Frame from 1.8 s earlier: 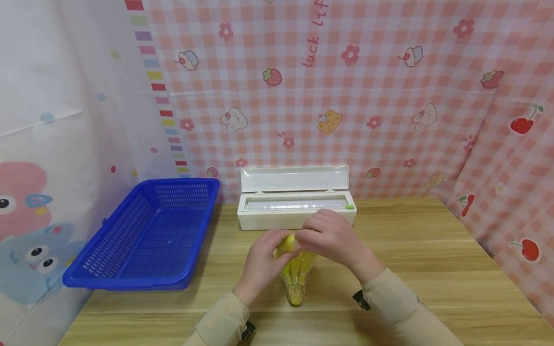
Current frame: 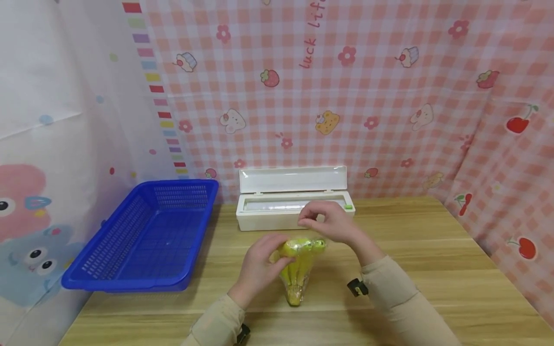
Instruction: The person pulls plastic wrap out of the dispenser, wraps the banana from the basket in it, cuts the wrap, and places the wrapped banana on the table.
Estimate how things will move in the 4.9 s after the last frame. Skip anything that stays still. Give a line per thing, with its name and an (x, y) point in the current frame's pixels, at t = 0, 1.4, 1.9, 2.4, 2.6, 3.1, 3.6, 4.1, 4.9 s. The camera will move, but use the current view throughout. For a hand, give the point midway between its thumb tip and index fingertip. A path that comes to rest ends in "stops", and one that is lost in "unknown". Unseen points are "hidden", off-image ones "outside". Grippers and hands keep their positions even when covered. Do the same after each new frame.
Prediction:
plastic-wrapped yellow banana bunch: (297, 265) (292, 264) (294, 265) (293, 264) (292, 263) (291, 260) (292, 247) (295, 242) (300, 230)
left hand: (291, 246) (287, 243) (294, 243) (289, 240) (287, 239) (282, 238) (271, 232) stops
right hand: (297, 223) (303, 237) (301, 238) (300, 238) (301, 236) (302, 234) (304, 242) (309, 248) (322, 235)

